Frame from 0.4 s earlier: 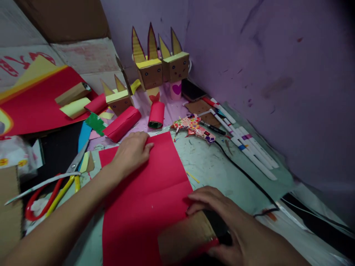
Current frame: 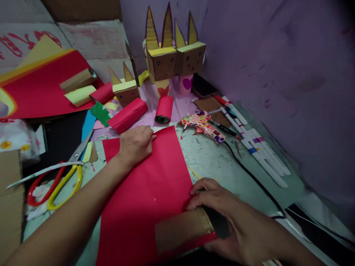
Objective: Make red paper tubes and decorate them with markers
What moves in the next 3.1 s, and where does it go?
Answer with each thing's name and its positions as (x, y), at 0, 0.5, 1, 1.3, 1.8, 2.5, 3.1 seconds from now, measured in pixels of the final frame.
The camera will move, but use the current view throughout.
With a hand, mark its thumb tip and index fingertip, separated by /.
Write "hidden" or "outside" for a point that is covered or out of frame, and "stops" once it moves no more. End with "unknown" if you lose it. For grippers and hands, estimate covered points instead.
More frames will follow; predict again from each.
red paper sheet: (147, 199) (152, 201) (152, 194) (152, 194) (149, 195) (148, 193) (133, 189)
brown cardboard tube: (186, 230) (178, 222) (170, 202) (163, 197) (160, 206) (157, 196) hidden
right hand: (207, 251)/(189, 213) (202, 237)/(188, 212) (196, 210)/(182, 203) (193, 207)/(166, 182) (172, 230)/(159, 202) (179, 211)/(165, 195) (167, 201)/(154, 171)

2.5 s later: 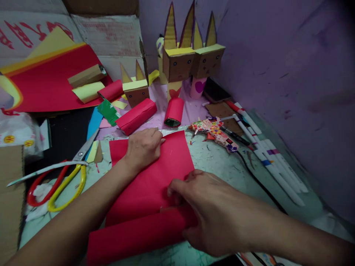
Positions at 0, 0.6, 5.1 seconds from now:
red paper sheet: (150, 196) (152, 193) (157, 166)
left hand: (162, 138)/(158, 142) (163, 137)/(159, 140) (157, 192)/(164, 186)
right hand: (189, 225)/(174, 206) (178, 213)/(162, 178) (173, 193)/(173, 193)

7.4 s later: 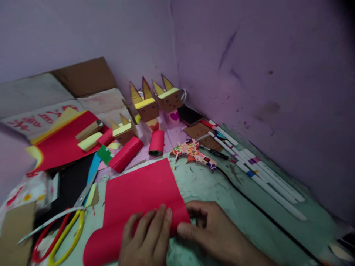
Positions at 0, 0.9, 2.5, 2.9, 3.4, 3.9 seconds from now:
red paper sheet: (139, 207) (127, 221) (129, 207) (139, 202) (139, 208) (139, 202)
left hand: (157, 234)/(172, 214) outside (125, 217)/(147, 221) (125, 231)/(141, 228) outside/(116, 236) (109, 237)/(115, 227)
right hand: (176, 227)/(173, 229) (163, 261)/(175, 253) (122, 222)/(135, 218) (126, 231)/(133, 205) (141, 209)/(149, 174) (129, 233)/(139, 184)

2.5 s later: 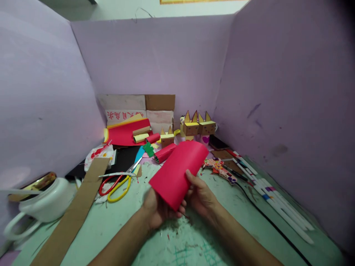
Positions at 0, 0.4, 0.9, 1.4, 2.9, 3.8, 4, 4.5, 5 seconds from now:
red paper sheet: (179, 174) (188, 170) (195, 168) (196, 164) (208, 154) (198, 157) stops
brown cardboard tube: hidden hidden (178, 192) hidden hidden hidden hidden (187, 181) (198, 174)
red and yellow scissors: (120, 183) (120, 183) (120, 183) (120, 183) (120, 183) (120, 183) (120, 183) (128, 174) (124, 187)
left hand: (170, 183)/(183, 191) (172, 187)/(180, 191) (168, 176)/(174, 182) (171, 180)/(170, 181) (119, 183)/(122, 181) (100, 198)/(102, 205) unknown
right hand: (186, 170)/(182, 180) (187, 175)/(182, 172) (193, 171)/(192, 162) (184, 180)/(186, 164) (203, 163)/(198, 156) (194, 166)/(190, 166) (193, 167)/(189, 166) (202, 162)/(195, 159) (214, 157)/(202, 151)

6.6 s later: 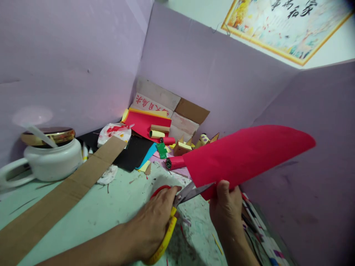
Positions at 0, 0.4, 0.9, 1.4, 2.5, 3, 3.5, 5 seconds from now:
red paper sheet: (244, 157) (247, 163) (250, 169) (246, 169) (224, 170) (218, 171) (204, 163) (202, 168)
left hand: (173, 215)/(180, 190) (165, 214)/(177, 191) (162, 211)/(175, 192) (156, 210)/(171, 194) (158, 207)/(168, 201) (158, 205)/(170, 195) (163, 203)/(178, 189) unknown
right hand: (216, 178)/(218, 169) (219, 182)/(216, 176) (220, 186)/(214, 176) (220, 187)/(215, 171) (196, 192)/(197, 179) (194, 192)/(194, 180) (191, 193)/(191, 177) (185, 196)/(186, 178)

